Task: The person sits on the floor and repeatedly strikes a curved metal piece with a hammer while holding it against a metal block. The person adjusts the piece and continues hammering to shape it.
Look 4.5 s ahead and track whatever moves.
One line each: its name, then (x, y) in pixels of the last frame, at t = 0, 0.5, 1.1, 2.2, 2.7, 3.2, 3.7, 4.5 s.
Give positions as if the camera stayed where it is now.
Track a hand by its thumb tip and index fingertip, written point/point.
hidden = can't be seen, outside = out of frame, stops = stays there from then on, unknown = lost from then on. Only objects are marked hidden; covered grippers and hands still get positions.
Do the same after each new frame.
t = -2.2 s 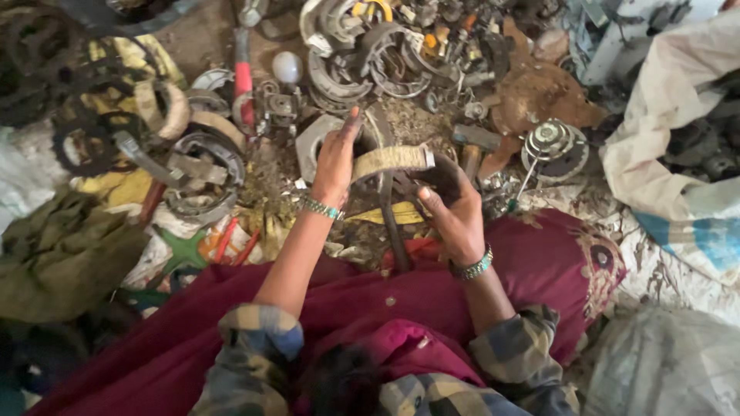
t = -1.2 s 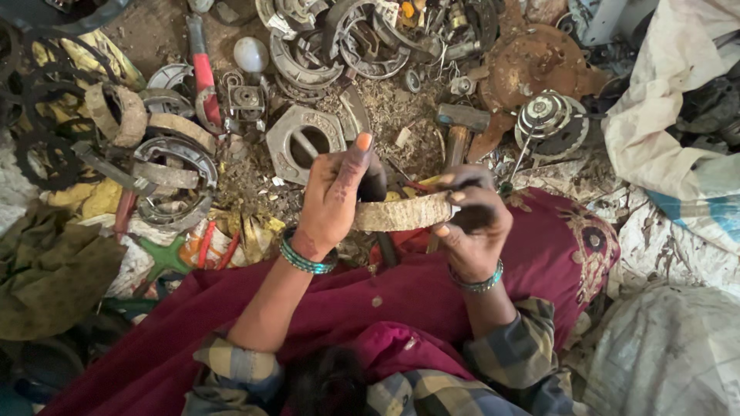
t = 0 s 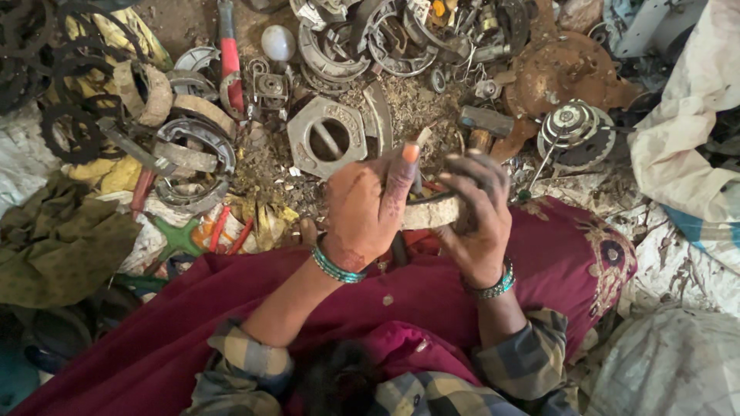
curved brake shoe with tan lining: (423, 213) (447, 204) (447, 206) (343, 144) (353, 144) (357, 143) stops
long curved machete blade: (382, 129) (382, 129) (382, 129) (382, 129) (386, 181) (387, 191) (417, 150) (417, 126)
left hand: (404, 166)/(408, 193) (442, 213)/(425, 178) (440, 199)/(428, 187) (327, 121)/(323, 136) (320, 113)/(325, 147) (329, 113)/(328, 139) (333, 119)/(332, 135) (331, 113)/(334, 138)
right hand: (427, 214)/(450, 180) (458, 211)/(471, 195) (461, 212)/(471, 192) (410, 216)/(417, 191) (395, 220)/(415, 211) (407, 216)/(409, 208) (411, 210)/(423, 199) (417, 199)/(431, 189)

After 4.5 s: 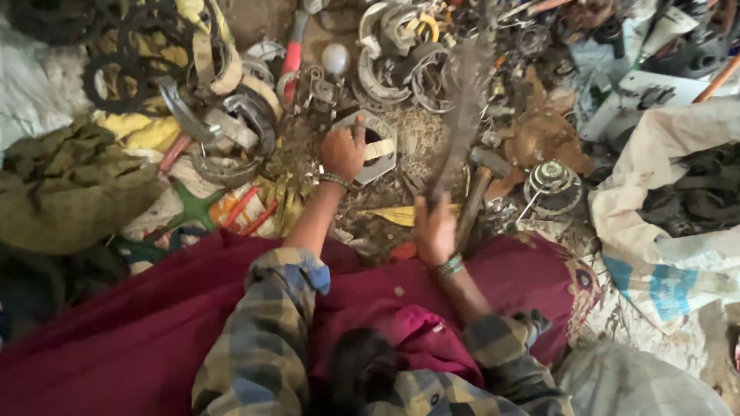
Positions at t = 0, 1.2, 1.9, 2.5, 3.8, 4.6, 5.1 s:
long curved machete blade: (459, 133) (395, 135) (515, 144) (505, 186) (566, 166) (439, 128) (448, 131)
right hand: (421, 206)/(432, 202) (420, 208)/(422, 203) (445, 204)/(450, 198) (435, 200)/(442, 196) (444, 198)/(452, 197) (426, 208)/(429, 191) (425, 197)/(440, 187)

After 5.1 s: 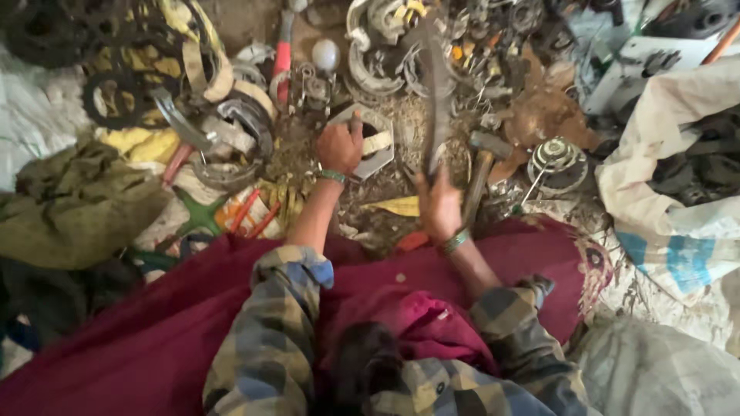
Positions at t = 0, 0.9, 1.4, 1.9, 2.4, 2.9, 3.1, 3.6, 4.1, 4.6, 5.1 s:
long curved machete blade: (437, 116) (416, 120) (429, 116) (440, 117) (450, 116) (507, 114) (398, 132) (386, 123) (390, 125) (405, 122) (400, 118)
right hand: (424, 186)/(439, 174) (414, 186)/(429, 179) (420, 177)/(435, 169) (422, 185)/(431, 184) (427, 190)/(436, 182) (439, 180)/(445, 176) (409, 185)/(421, 178) (404, 183)/(419, 170) (407, 184)/(419, 174) stops

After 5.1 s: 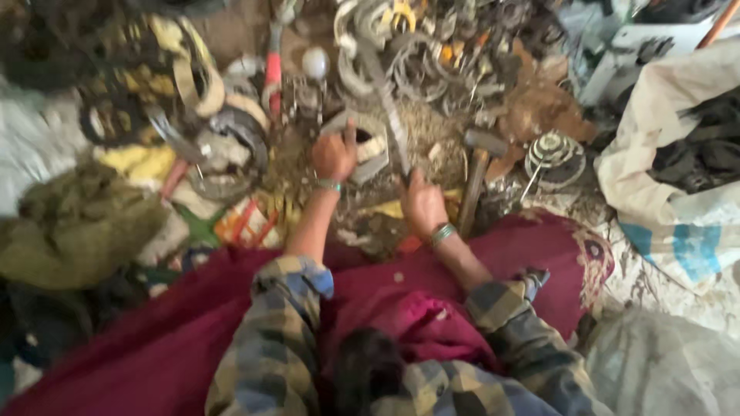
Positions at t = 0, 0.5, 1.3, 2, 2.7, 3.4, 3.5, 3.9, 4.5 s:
long curved machete blade: (393, 121) (390, 110) (377, 128) (469, 98) (378, 128) (413, 111) (456, 94) (404, 116) (476, 104)
right hand: (403, 184)/(417, 178) (403, 183)/(417, 176) (401, 185)/(410, 176) (429, 179)/(434, 175) (402, 180)/(415, 175) (411, 180)/(423, 179) (425, 179)/(434, 176) (404, 183)/(417, 173) (428, 191)/(438, 186)

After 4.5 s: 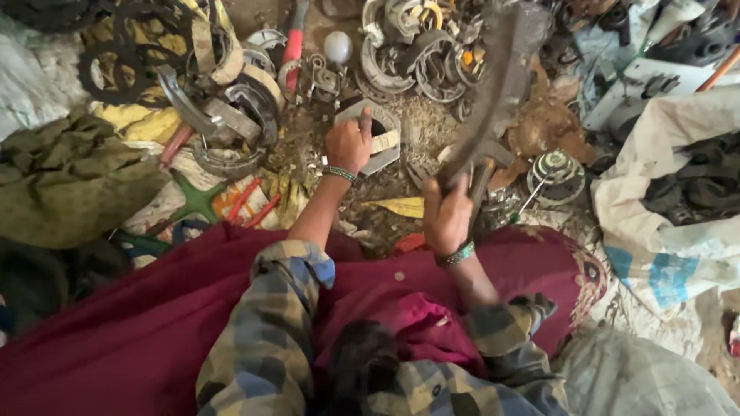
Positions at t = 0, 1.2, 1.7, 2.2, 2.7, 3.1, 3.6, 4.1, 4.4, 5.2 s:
long curved machete blade: (491, 110) (414, 118) (415, 117) (388, 132) (418, 136) (395, 137) (396, 127) (420, 134) (530, 147) (440, 114)
right hand: (431, 189)/(441, 186) (408, 180)/(420, 178) (407, 181)/(417, 179) (397, 194)/(412, 185) (413, 193)/(423, 183) (407, 186)/(417, 181) (396, 190)/(410, 183) (405, 185)/(422, 178) (430, 189)/(439, 184) (418, 191)/(435, 181)

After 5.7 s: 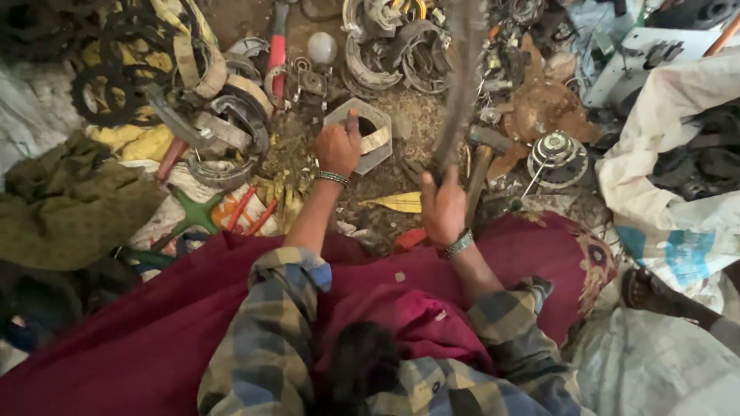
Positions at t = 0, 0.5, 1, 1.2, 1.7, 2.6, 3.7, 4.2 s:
long curved machete blade: (459, 102) (495, 103) (509, 114) (385, 136) (405, 133) (436, 111) (423, 117) (428, 106)
left hand: (354, 112)/(350, 134) (352, 113)/(346, 136) (353, 112)/(347, 131) (350, 108)/(345, 131) (351, 110)/(348, 136) (350, 109)/(338, 132) (355, 160)/(348, 138) (361, 99)/(346, 126)
right hand: (428, 181)/(439, 174) (435, 183)/(442, 177) (433, 181)/(441, 174) (396, 183)/(411, 182) (401, 183)/(415, 178) (419, 170)/(424, 168) (411, 172)/(417, 175) (415, 180)/(427, 181)

